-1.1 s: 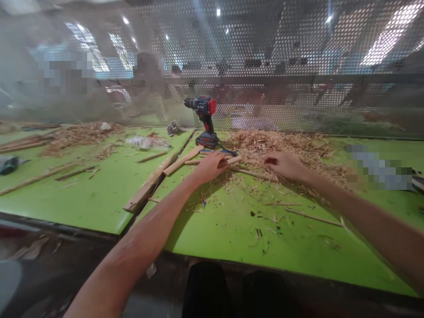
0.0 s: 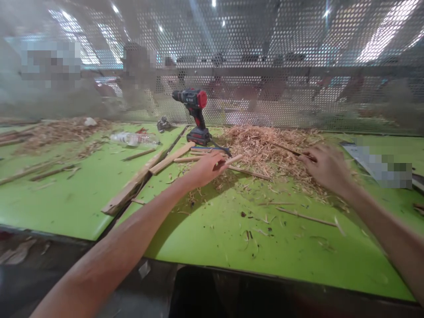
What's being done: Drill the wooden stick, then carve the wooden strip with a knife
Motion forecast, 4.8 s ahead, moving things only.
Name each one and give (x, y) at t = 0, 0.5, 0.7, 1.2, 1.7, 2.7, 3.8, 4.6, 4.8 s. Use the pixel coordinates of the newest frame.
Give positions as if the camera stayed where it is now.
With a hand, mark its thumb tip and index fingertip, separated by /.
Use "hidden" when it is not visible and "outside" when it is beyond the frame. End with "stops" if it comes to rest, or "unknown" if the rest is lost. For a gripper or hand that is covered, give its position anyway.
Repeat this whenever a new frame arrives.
short flat wooden strip: (228, 163) (234, 164) (232, 169) (227, 169) (228, 170) (243, 162) (232, 171) (239, 173) (239, 173)
thin carving knife: (293, 152) (284, 153) (276, 159) (286, 152) (282, 153) (280, 161) (278, 156) (258, 168) (258, 169)
left hand: (228, 164)/(223, 167) (237, 162)/(233, 175) (237, 160)/(238, 173) (230, 158)/(236, 168) (233, 161)/(235, 172) (253, 182)/(249, 175) (241, 170)/(245, 172) (249, 173)/(242, 169) (251, 172)/(242, 170)
right hand: (301, 155)/(300, 158) (290, 160)/(283, 158) (282, 165)/(277, 165) (288, 160)/(283, 161) (285, 162)/(284, 163) (281, 164)/(278, 165) (280, 168)/(275, 174) (272, 176)/(259, 168) (275, 174)/(261, 169)

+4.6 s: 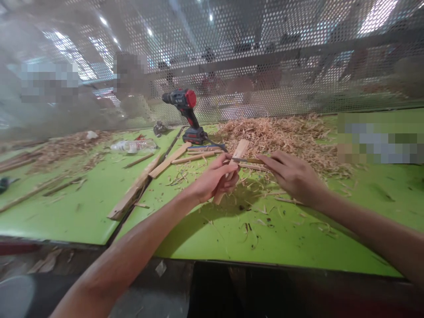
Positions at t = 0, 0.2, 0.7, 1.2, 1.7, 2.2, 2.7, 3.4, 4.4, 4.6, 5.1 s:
thin carving knife: (252, 161) (253, 162) (253, 160) (254, 159) (271, 147) (257, 157) (255, 158) (281, 134) (254, 161) (259, 157) (275, 144)
left hand: (241, 167)/(235, 164) (243, 166)/(235, 165) (243, 166)/(235, 165) (245, 166)/(235, 166) (245, 170)/(236, 168) (240, 163)/(238, 165) (242, 162)/(236, 170) (245, 167)/(247, 171) (243, 163)/(241, 170) (243, 164)/(241, 170) (241, 167)/(246, 169)
right hand: (266, 168)/(253, 162) (269, 166)/(255, 162) (274, 163)/(256, 161) (280, 162)/(263, 156) (289, 150)/(277, 146) (273, 162)/(258, 157) (275, 164)/(258, 158) (294, 143)/(286, 140) (272, 165)/(258, 158) (275, 162)/(263, 154) (285, 149)/(277, 145)

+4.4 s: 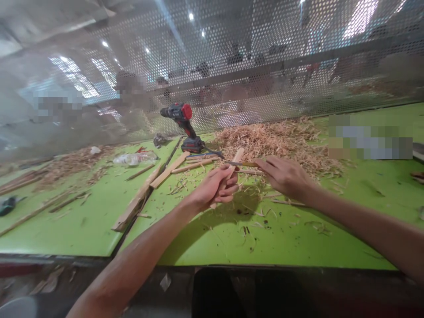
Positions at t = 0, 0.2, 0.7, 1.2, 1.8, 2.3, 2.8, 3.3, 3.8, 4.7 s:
thin carving knife: (248, 164) (253, 161) (267, 148) (253, 160) (257, 156) (279, 138) (252, 160) (257, 154) (274, 152) (249, 163)
right hand: (265, 168)/(252, 162) (268, 164)/(257, 158) (277, 151)/(269, 148) (262, 166)/(252, 158) (267, 160)/(259, 156) (283, 146)/(275, 145) (261, 168)/(253, 160) (265, 161)/(259, 156) (271, 154)/(262, 151) (259, 170)/(250, 164)

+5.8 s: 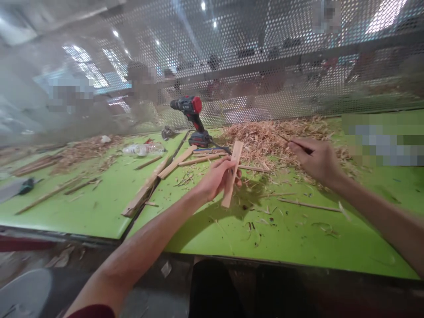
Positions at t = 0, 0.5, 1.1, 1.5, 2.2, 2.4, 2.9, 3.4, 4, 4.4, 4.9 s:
short flat wooden strip: (232, 173) (244, 163) (249, 163) (261, 174) (245, 149) (246, 149) (243, 151) (245, 153) (247, 151) (250, 150) (252, 149)
thin carving knife: (293, 143) (280, 142) (271, 157) (286, 140) (252, 167) (252, 168) (249, 168) (250, 170) (254, 167) stops
left hand: (236, 161)/(238, 163) (236, 160)/(230, 155) (236, 157)/(234, 156) (250, 188)/(254, 184) (250, 169)/(241, 173) (253, 168)/(241, 174) (253, 168)/(239, 175) (254, 168)/(239, 180) (252, 166)/(240, 177) (256, 162)/(244, 174) (262, 164)/(246, 175)
right hand: (288, 146)/(282, 146) (282, 149)/(276, 155) (271, 169)/(276, 175) (279, 151)/(282, 159) (262, 172)/(251, 167) (259, 174)/(248, 169) (259, 175)/(253, 166) (261, 174)/(254, 168) (264, 171)/(258, 170) (268, 168)/(264, 166) (269, 170)/(263, 167)

